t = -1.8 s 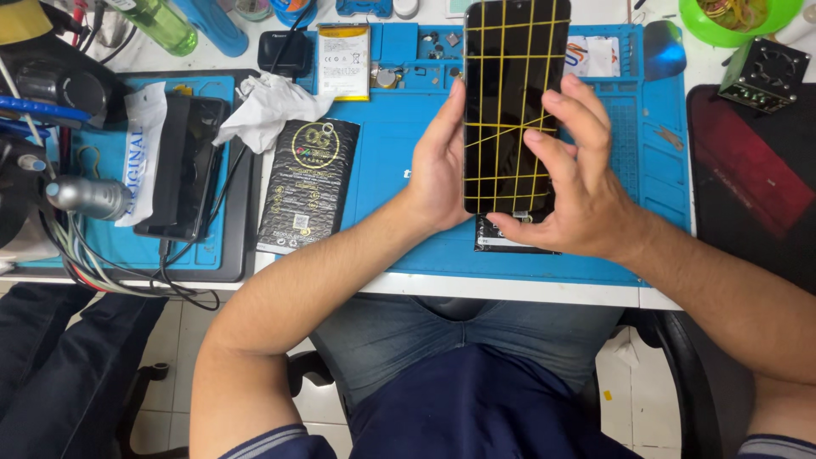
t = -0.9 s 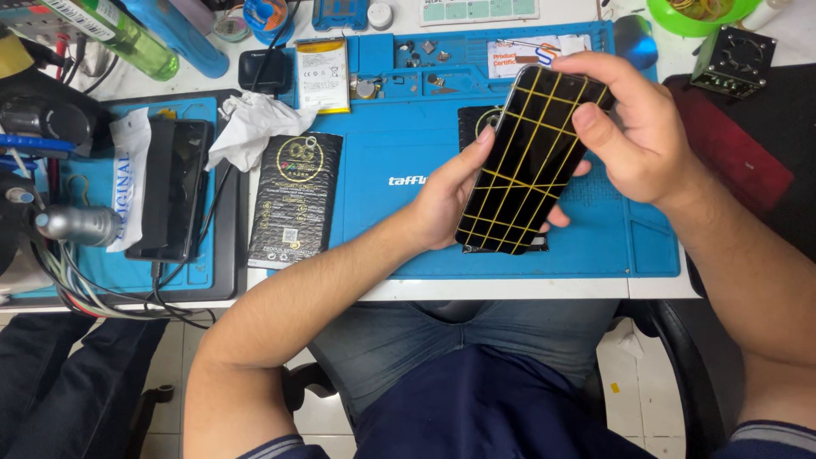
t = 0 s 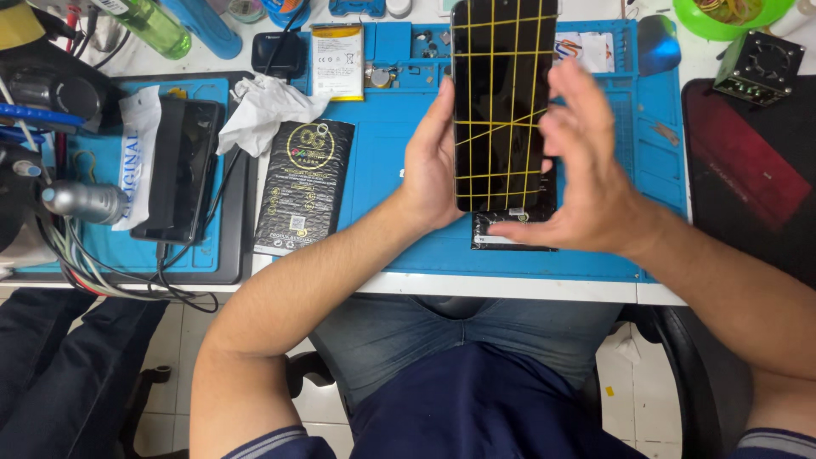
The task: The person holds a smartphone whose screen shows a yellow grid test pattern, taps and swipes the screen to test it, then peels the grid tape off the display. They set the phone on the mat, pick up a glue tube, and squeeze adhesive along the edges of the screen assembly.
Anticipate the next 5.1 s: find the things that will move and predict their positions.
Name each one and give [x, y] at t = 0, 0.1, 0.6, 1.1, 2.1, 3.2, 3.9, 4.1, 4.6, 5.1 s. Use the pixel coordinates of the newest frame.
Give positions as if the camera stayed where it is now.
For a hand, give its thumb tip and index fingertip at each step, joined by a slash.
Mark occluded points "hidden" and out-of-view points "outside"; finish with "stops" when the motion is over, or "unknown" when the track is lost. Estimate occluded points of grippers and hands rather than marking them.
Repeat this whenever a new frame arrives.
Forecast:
black smartphone wrapped in yellow bands: [502, 105] [501, 108] [503, 108] [514, 112] [504, 100] [522, 98] [536, 119] [538, 111] [534, 110] [538, 120]
left hand: [442, 81]/[529, 78] [443, 85]/[519, 83] [447, 86]/[512, 82] [453, 86]/[537, 87] [441, 76]/[535, 80] [461, 84]/[539, 93] [483, 100]/[561, 124] [479, 96]/[562, 119] [473, 102]/[541, 109] [483, 108]/[544, 112]
right hand: [492, 227]/[547, 118] [480, 225]/[525, 136] [489, 214]/[526, 134] [500, 206]/[554, 104] [553, 148]/[560, 88] [554, 148]/[584, 65] [631, 82]/[660, 12] [602, 106]/[635, 83] [545, 168]/[547, 134] [538, 173]/[544, 120]

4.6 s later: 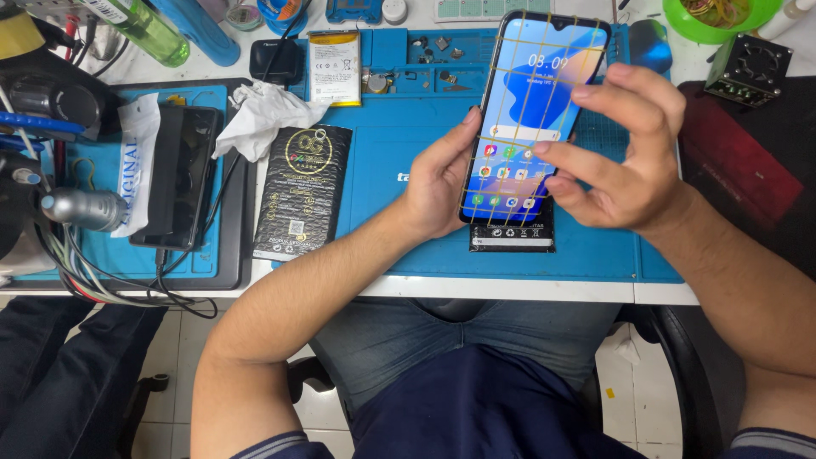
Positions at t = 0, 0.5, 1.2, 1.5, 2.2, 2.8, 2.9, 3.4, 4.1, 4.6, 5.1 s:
left hand: [470, 114]/[537, 120] [480, 120]/[540, 123] [481, 122]/[536, 122] [475, 120]/[534, 125] [471, 112]/[540, 114] [471, 114]/[534, 121] [472, 115]/[536, 118] [483, 116]/[554, 127] [477, 114]/[551, 120] stops
right hand: [541, 180]/[543, 146] [534, 184]/[540, 132] [530, 186]/[530, 141] [537, 184]/[532, 137] [561, 172]/[572, 135] [545, 182]/[547, 134] [555, 173]/[560, 127] [587, 122]/[606, 47] [577, 151]/[600, 99] [559, 159]/[561, 102] [560, 172]/[564, 106]

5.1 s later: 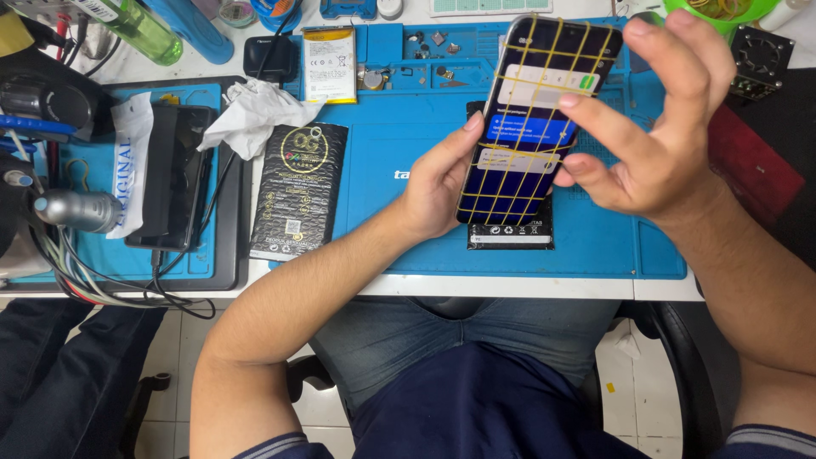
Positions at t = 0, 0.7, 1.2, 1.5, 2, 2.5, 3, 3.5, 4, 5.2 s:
black smartphone wrapped in yellow bands: [535, 124] [535, 124] [536, 125] [536, 125] [525, 119] [518, 111] [519, 115] [523, 118] [526, 123] [530, 128]
right hand: [560, 169]/[563, 101] [576, 154]/[588, 98] [579, 149]/[600, 82] [573, 147]/[595, 85] [578, 135]/[587, 135] [575, 143]/[586, 146] [514, 218]/[510, 177] [563, 169]/[572, 110] [532, 183]/[530, 141] [533, 190]/[531, 140]

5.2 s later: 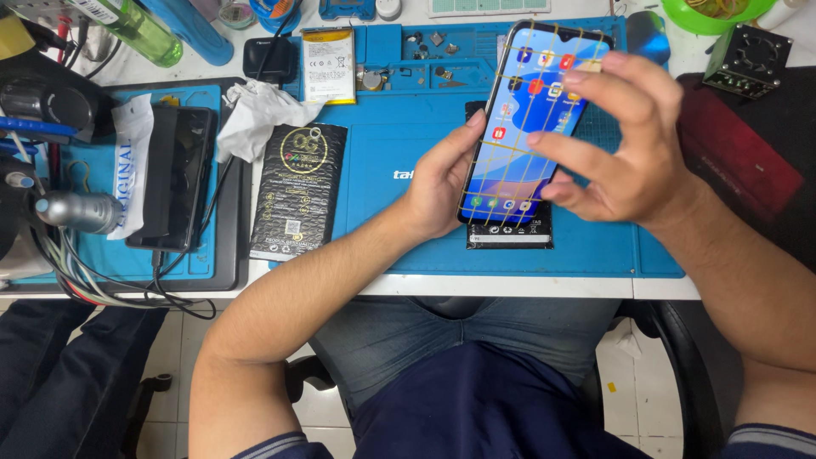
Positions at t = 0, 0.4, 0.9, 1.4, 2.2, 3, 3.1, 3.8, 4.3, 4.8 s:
black smartphone wrapped in yellow bands: [532, 126] [531, 124] [528, 123] [527, 118] [538, 124] [541, 124] [540, 124] [509, 102] stops
left hand: [473, 115]/[534, 121] [469, 111]/[534, 113] [468, 109]/[542, 117] [466, 105]/[544, 110] [480, 120]/[525, 95] [481, 116]/[529, 99] [479, 116]/[528, 100] [449, 94]/[527, 91] [445, 88]/[524, 84] [444, 95]/[522, 87]
right hand: [535, 188]/[532, 138] [541, 172]/[546, 126] [565, 164]/[581, 128] [613, 107]/[642, 55] [554, 141]/[618, 36] [571, 128]/[620, 35] [571, 129]/[618, 37] [526, 181]/[566, 55] [504, 223]/[568, 59] [501, 221]/[565, 59]

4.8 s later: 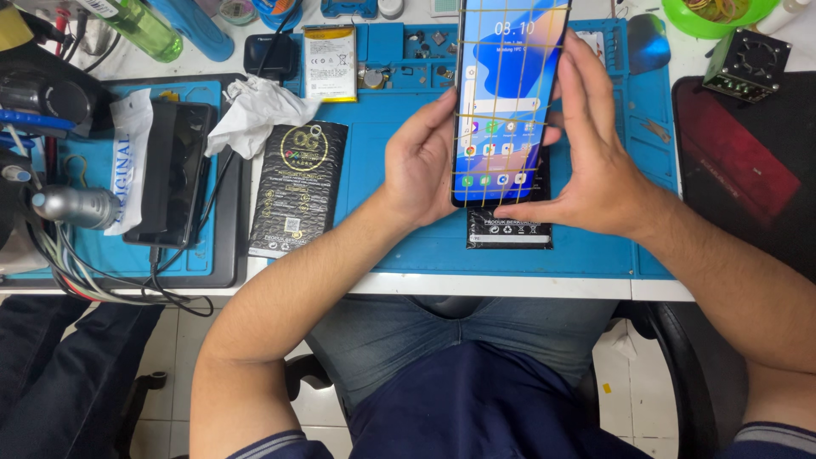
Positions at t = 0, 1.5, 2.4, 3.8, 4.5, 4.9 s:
black smartphone wrapped in yellow bands: [507, 96] [498, 87] [495, 84] [497, 86] [508, 86] [526, 197]
left hand: [446, 90]/[523, 82] [437, 81]/[515, 80] [431, 80]/[512, 83] [431, 80]/[518, 82] [436, 85]/[512, 75] [464, 183]/[516, 166]
right hand: [502, 216]/[567, 54] [498, 206]/[561, 63] [498, 203]/[552, 71] [498, 204]/[559, 79] [510, 222]/[587, 56] [527, 307]/[580, 181]

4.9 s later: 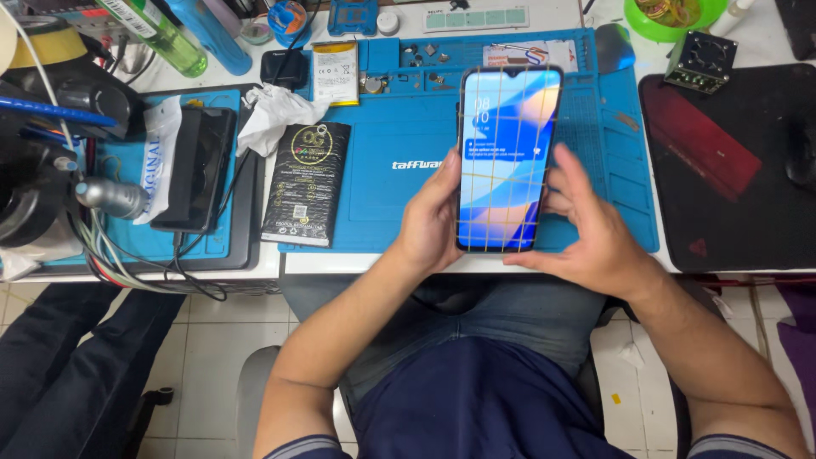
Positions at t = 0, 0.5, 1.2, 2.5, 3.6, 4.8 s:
black smartphone wrapped in yellow bands: [506, 162] [495, 181] [507, 168] [500, 86] [530, 89] [522, 94]
left hand: [451, 151]/[497, 138] [451, 175]/[490, 163] [486, 199]/[466, 149] [501, 95]/[493, 54] [521, 140]/[519, 68] [529, 148]/[518, 57]
right hand: [513, 265]/[550, 144] [518, 275]/[541, 159] [528, 240]/[548, 144] [602, 413]/[564, 374] [568, 54]/[568, 52] [548, 62]/[545, 59]

